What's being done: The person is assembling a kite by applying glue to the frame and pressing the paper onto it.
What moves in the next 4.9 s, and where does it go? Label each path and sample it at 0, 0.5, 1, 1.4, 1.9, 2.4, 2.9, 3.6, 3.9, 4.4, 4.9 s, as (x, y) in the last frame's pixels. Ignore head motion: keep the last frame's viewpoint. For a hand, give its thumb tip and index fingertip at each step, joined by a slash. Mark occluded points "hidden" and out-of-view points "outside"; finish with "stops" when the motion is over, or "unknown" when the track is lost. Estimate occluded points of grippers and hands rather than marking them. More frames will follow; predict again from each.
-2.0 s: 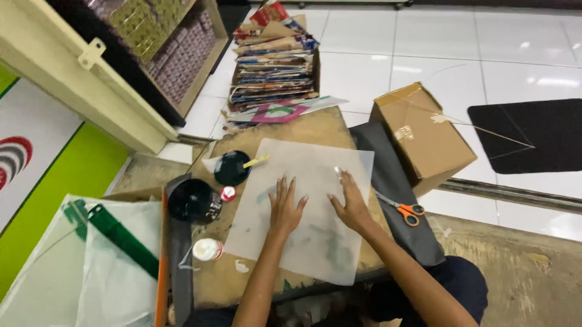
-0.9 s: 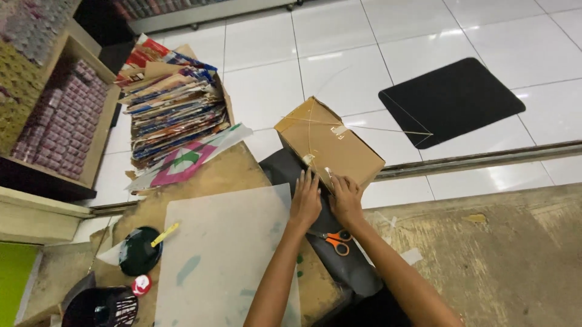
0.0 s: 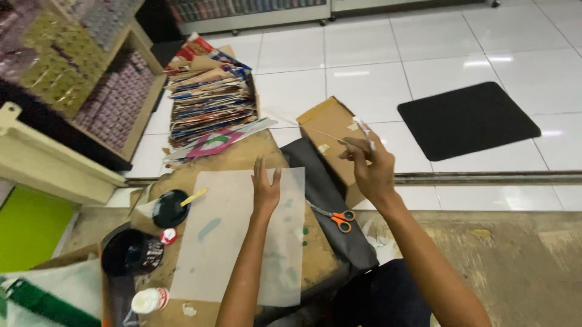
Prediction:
bamboo kite frame with string: (320, 133) (220, 220) (242, 245) (236, 224) (234, 227) (235, 236) (232, 238) (228, 243) (228, 243) (224, 247) (230, 247)
left hand: (279, 167)/(264, 157) (206, 225)/(229, 208) (250, 246)/(246, 238) (248, 226)/(246, 225) (232, 256)/(219, 241) (236, 263)/(222, 244) (238, 264)/(225, 245) (225, 266)/(214, 250) (208, 268)/(200, 253) (187, 288)/(176, 273) (186, 305)/(173, 292)
right hand: (351, 146)/(360, 122) (300, 164)/(306, 142) (296, 187)/(298, 172) (271, 187)/(276, 174) (266, 254)/(259, 229) (262, 260)/(255, 234) (262, 263)/(256, 241) (255, 261)/(252, 239) (241, 251)/(238, 235) (220, 272)/(214, 253) (230, 279)/(225, 261)

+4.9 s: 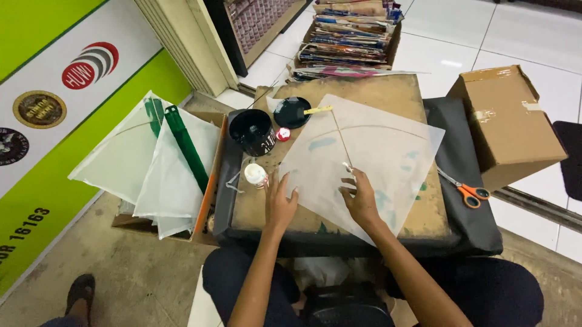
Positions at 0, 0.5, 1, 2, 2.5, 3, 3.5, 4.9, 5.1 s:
bamboo kite frame with string: (349, 162) (349, 161) (372, 161) (358, 139) (355, 143) (359, 143) (358, 166) (379, 156) (379, 160)
left hand: (296, 189)/(289, 173) (300, 194)/(296, 180) (306, 188)/(300, 174) (265, 185)/(276, 175) (302, 189)/(290, 180) (331, 200)/(319, 184) (328, 202)/(320, 180) (332, 199)/(318, 177) (335, 201)/(321, 178)
right hand: (342, 188)/(347, 169) (360, 200)/(364, 174) (382, 195)/(393, 166) (362, 231)/(346, 220) (393, 205)/(383, 194) (382, 221)/(368, 194) (391, 184)/(390, 164) (403, 192)/(399, 168) (393, 196)/(395, 171)

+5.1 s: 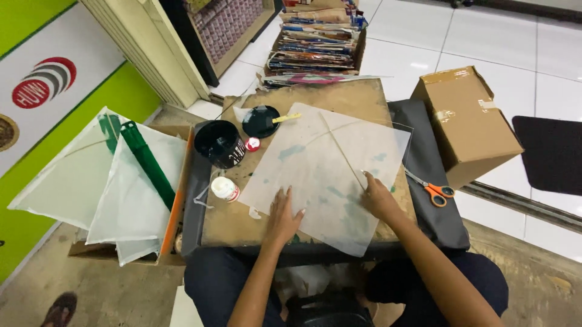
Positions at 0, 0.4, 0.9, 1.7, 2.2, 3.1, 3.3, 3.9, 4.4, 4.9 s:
bamboo kite frame with string: (348, 163) (339, 165) (327, 167) (336, 163) (328, 165) stops
small white glue jar with red label: (225, 189) (225, 189) (225, 189) (225, 189) (225, 189) (222, 187) (224, 187) (240, 187) (255, 188) (243, 187)
left hand: (304, 209)/(290, 186) (305, 211)/(294, 189) (303, 204)/(294, 183) (307, 208)/(299, 188) (294, 203)/(297, 185) (228, 200)/(226, 189) (222, 200)/(210, 193) (248, 194)/(235, 177) (258, 197)/(251, 180) (252, 195)/(237, 179)
right hand: (363, 198)/(364, 173) (354, 205)/(353, 181) (341, 208)/(337, 184) (342, 195)/(344, 171) (342, 203)/(340, 180) (267, 181)/(261, 165) (244, 189)/(235, 175) (262, 197)/(250, 186) (261, 201)/(259, 194) (256, 196)/(252, 193)

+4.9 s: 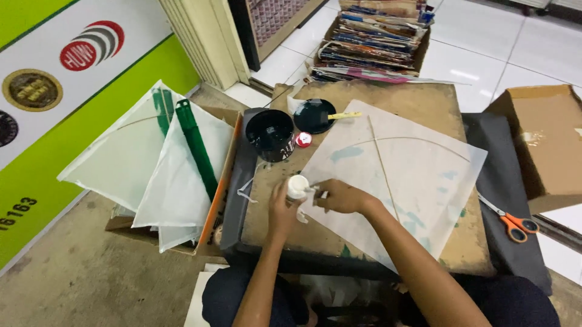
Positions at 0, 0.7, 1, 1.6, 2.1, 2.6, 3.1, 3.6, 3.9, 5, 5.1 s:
bamboo kite frame with string: (384, 174) (384, 174) (389, 180) (399, 173) (407, 166) (393, 160) (396, 157) (399, 155) (402, 152) (396, 156) (395, 153)
small white glue jar with red label: (297, 189) (274, 185) stops
left hand: (304, 198)/(289, 178) (302, 185)/(280, 169) (340, 193)/(330, 172) (377, 211)/(368, 210) (400, 229)/(395, 239) (384, 218)/(381, 225) (393, 218)/(390, 228) (393, 213)/(392, 222) (395, 213)/(395, 220) (388, 210)/(389, 218) (385, 208)/(387, 216)
right hand: (314, 202)/(307, 197) (407, 219)/(416, 191) (404, 247)/(411, 206) (406, 220)/(423, 189) (403, 201)/(421, 170) (401, 202)/(408, 182) (403, 197)/(405, 177) (426, 202)/(418, 184) (431, 218)/(393, 199) (407, 220)/(394, 180) (420, 201)/(419, 186)

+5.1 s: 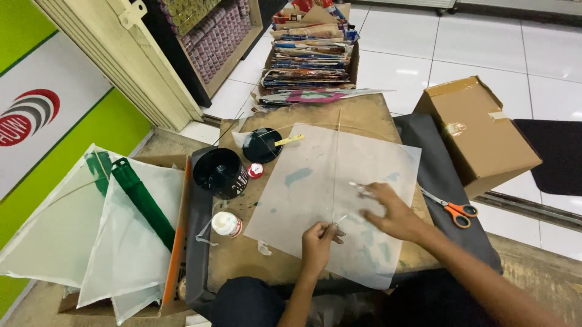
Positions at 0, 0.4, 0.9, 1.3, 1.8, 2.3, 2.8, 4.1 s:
left hand: (334, 224)/(338, 231) (335, 224)/(338, 232) (334, 226)/(337, 230) (334, 227)/(337, 231) (331, 228)/(335, 232) (328, 228)/(332, 233) (326, 229)/(330, 236) (325, 235)/(329, 244)
right hand: (360, 213)/(357, 198) (353, 231)/(350, 222) (346, 243)/(339, 231) (366, 226)/(358, 220) (364, 212)/(334, 215) (363, 197)/(325, 192) (364, 194)/(337, 185) (350, 197)/(323, 190)

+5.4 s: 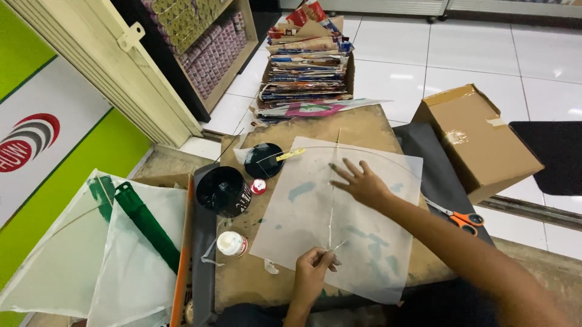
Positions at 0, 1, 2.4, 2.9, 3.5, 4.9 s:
bamboo kite frame with string: (334, 191) (335, 193) (362, 221) (355, 237) (354, 237) (359, 241)
left hand: (331, 252)/(336, 260) (334, 258)/(337, 266) (332, 249)/(333, 246) (356, 238)/(351, 234) (364, 249)/(358, 242) (362, 257)/(360, 246)
right hand: (354, 194)/(329, 181) (356, 185)/(349, 160) (368, 269)/(372, 223) (372, 285)/(369, 240) (375, 233)/(348, 216) (374, 212)/(352, 198)

